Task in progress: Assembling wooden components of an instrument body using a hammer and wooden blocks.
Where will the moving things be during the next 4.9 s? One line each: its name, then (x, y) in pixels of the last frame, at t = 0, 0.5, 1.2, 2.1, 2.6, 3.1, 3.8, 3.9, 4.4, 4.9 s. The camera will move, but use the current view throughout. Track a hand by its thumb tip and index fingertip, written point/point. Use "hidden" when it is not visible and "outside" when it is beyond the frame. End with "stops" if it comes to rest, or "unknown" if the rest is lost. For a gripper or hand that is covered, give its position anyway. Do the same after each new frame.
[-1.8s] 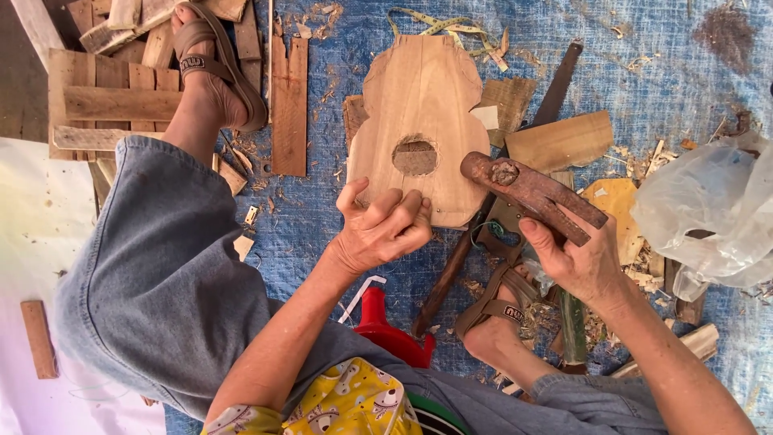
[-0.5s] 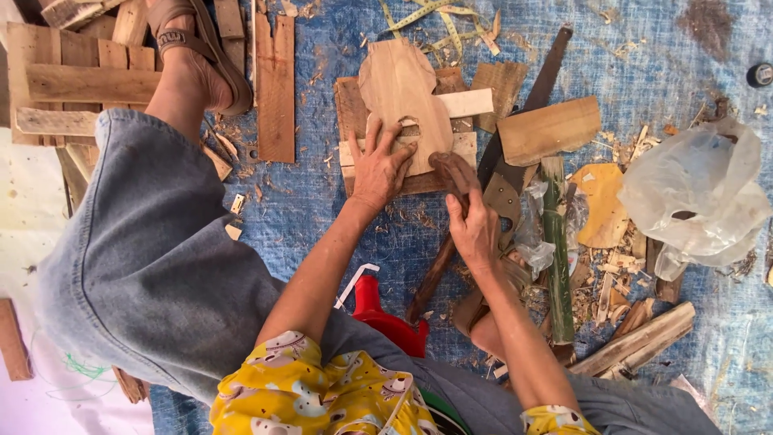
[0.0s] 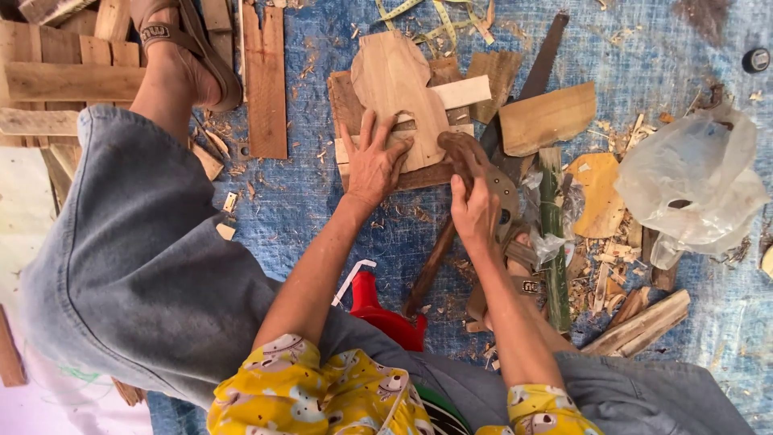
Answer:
guitar-shaped wooden panel with sound hole: (399, 99) (397, 92) (399, 100) (401, 102) (402, 100) (402, 100) (381, 124) (377, 143) (383, 179) (405, 140)
claw hammer with wooden handle: (473, 199) (490, 214) (501, 219) (474, 229) (449, 249) stops
left hand: (407, 154)/(410, 144) (426, 157)/(408, 139) (406, 171)/(409, 138) (382, 123)/(363, 118) (383, 121)/(367, 113) (384, 129)/(366, 112) (381, 165)/(357, 155) (392, 178)/(366, 173) (428, 193)/(417, 193) (443, 183)/(421, 170)
right hand: (456, 167)/(469, 142) (480, 177)/(501, 166) (496, 175)/(508, 167) (505, 186)/(487, 191) (485, 151)/(475, 148) (461, 147)/(455, 144) (456, 141)/(450, 134) (452, 135)/(446, 127) (442, 125)/(429, 122) (474, 130)/(472, 125)

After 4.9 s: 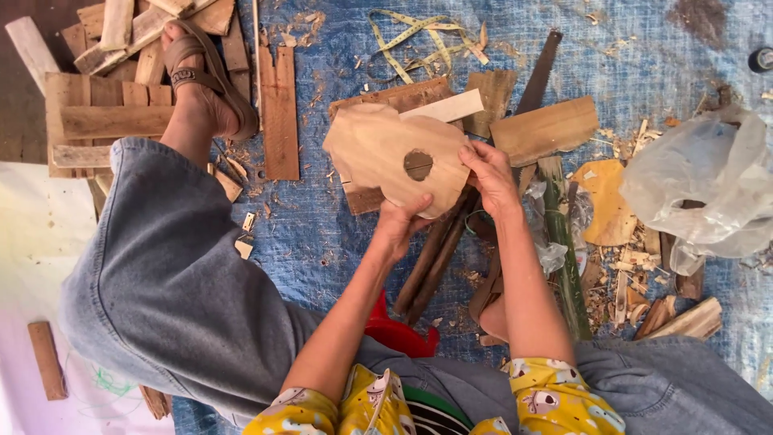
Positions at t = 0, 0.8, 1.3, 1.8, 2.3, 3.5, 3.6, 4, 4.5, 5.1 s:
guitar-shaped wooden panel with sound hole: (399, 157) (430, 160) (392, 105) (394, 116) (405, 166) (403, 153) (406, 159) (405, 158) (387, 161) (371, 152)
left hand: (433, 194)/(415, 184) (400, 182)/(407, 179) (408, 200)/(408, 179) (392, 214)/(394, 180) (347, 144)/(346, 141) (399, 142)/(402, 158) (412, 150)/(408, 155) (384, 152)/(352, 124) (395, 178)/(354, 135) (355, 148)/(338, 116)
right hand: (462, 145)/(461, 142) (490, 153)/(494, 157) (505, 175)/(509, 166) (495, 186)/(503, 145) (455, 169)/(440, 168) (408, 170)/(415, 160) (407, 169)/(415, 157) (417, 170)/(426, 158) (386, 206)/(401, 202) (454, 232)/(475, 229)

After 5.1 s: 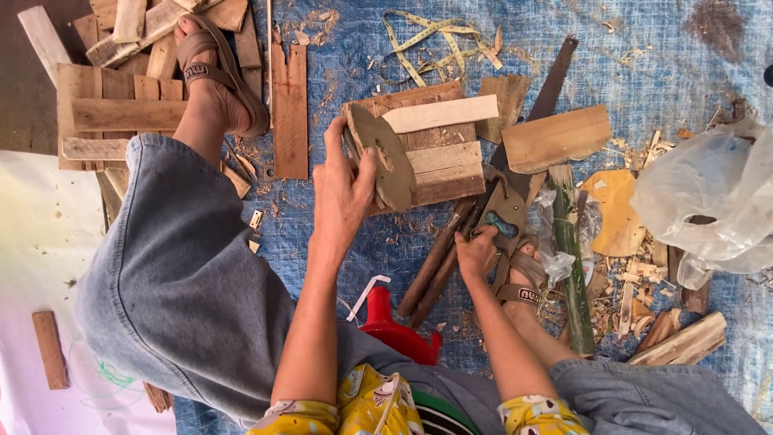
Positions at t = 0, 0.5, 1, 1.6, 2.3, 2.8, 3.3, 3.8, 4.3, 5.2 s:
guitar-shaped wooden panel with sound hole: (380, 156) (390, 144) (405, 142) (404, 154) (402, 154) (404, 155) (403, 150) (416, 148) (404, 142) (405, 132)
claw hammer with wooden handle: (451, 257) (449, 258) (454, 254) (453, 248) (488, 183) (486, 219) (502, 211) (491, 197) (507, 186) (523, 165)
wide wooden offcut with curved edge: (556, 138) (556, 138) (542, 117) (540, 123) (508, 99) stops
left hand: (364, 152)/(347, 118) (386, 129)/(378, 97) (407, 112)/(409, 60) (405, 122)/(410, 113) (402, 114)/(407, 121) (409, 117)/(413, 121) (402, 115)/(407, 121) (396, 121)/(405, 129) (402, 113)/(413, 124) (396, 101)/(410, 114)
right hand: (460, 233)/(481, 231) (454, 243)/(471, 243) (460, 240)/(468, 237) (445, 220)/(462, 220) (502, 193)/(522, 176) (517, 203)/(524, 197) (511, 204)/(516, 195) (521, 192)/(522, 190) (523, 190)/(529, 195) (513, 187)/(518, 185)

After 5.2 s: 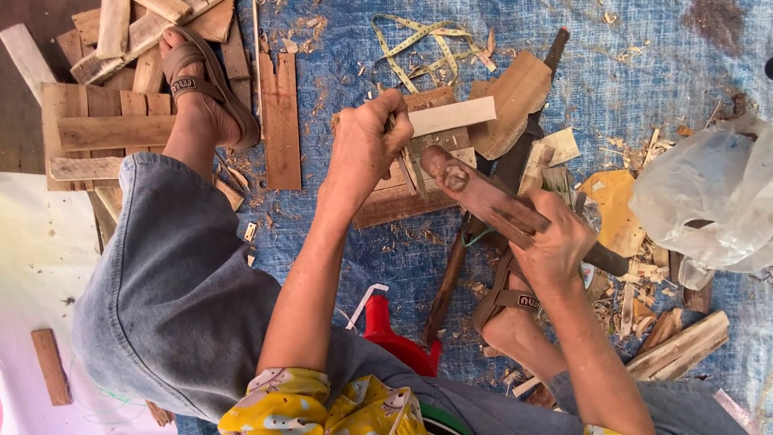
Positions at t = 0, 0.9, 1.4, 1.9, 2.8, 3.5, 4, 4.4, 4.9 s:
guitar-shaped wooden panel with sound hole: (403, 147) (474, 105) (501, 95) (558, 112) (378, 168) (374, 145) stops
claw hammer with wooden handle: (525, 217) (563, 229) (557, 261) (553, 272) (533, 194) (501, 203) stops
left hand: (392, 116)/(407, 129) (394, 156)/(353, 93) (390, 217)/(343, 158) (393, 242)/(354, 186) (373, 137)/(384, 137) (373, 104)/(376, 113) (368, 99)/(372, 111) stops
right hand: (515, 198)/(520, 196) (548, 241)/(558, 233) (543, 266)/(550, 266) (539, 267)/(547, 264) (517, 216)/(530, 203) (482, 186)/(484, 179) (492, 192)/(490, 184) (489, 183)/(483, 176) (468, 182)/(470, 187)

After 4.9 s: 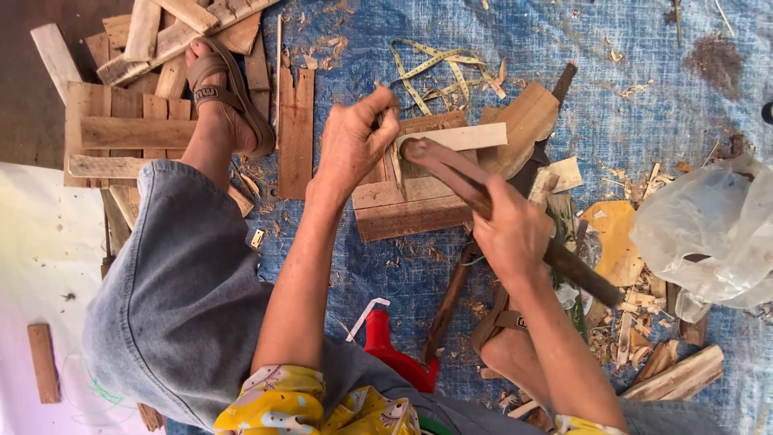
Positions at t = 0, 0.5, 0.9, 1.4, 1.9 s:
right hand: (480, 191)/(481, 195) (496, 190)/(496, 188) (511, 183)/(507, 185) (494, 197)/(492, 186) (486, 206)/(481, 194)

